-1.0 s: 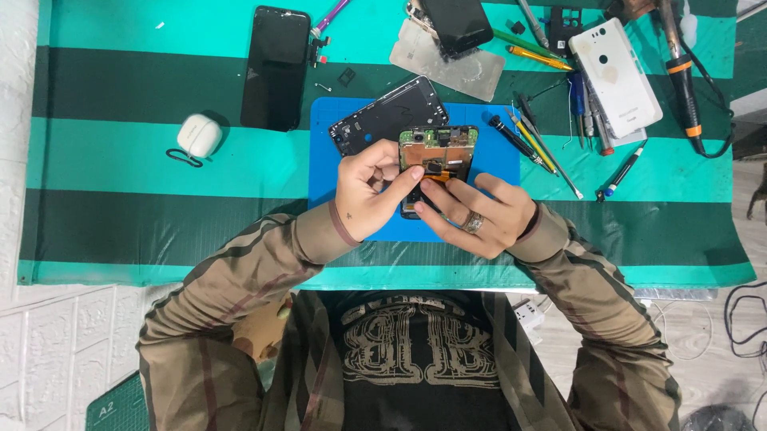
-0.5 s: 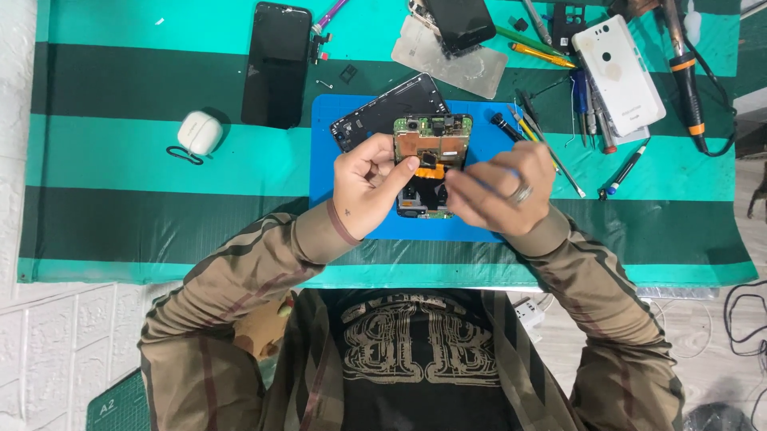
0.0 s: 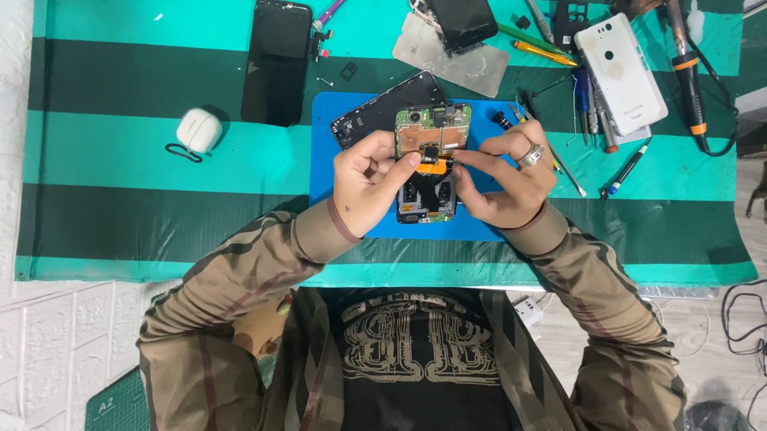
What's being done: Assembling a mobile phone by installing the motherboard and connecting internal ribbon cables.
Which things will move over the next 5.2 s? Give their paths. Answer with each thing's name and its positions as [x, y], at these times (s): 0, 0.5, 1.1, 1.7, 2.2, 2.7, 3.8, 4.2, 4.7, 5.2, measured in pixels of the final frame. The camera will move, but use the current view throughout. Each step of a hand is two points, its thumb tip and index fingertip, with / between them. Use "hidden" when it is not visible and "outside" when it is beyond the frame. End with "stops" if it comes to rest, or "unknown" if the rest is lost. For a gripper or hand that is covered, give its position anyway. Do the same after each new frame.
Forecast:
opened phone with exposed motherboard: [430, 163] [435, 158] [438, 163] [438, 161] [441, 163] stops
orange ribbon cable: [433, 166] [430, 177] [432, 185] [436, 174] [438, 176] [437, 177] [438, 180] stops
left hand: [412, 154]/[416, 146] [409, 158]/[417, 149] [411, 164]/[416, 160] [413, 165]/[419, 154] [418, 168]/[423, 153] [419, 166]/[423, 155] [416, 173]/[418, 163] stops
right hand: [458, 162]/[453, 159] [441, 196]/[441, 195] [438, 210]/[433, 207] [447, 174]/[455, 179] [448, 170]/[464, 177] [445, 175]/[461, 177] [449, 182]/[459, 184] [451, 179]/[462, 182] stops

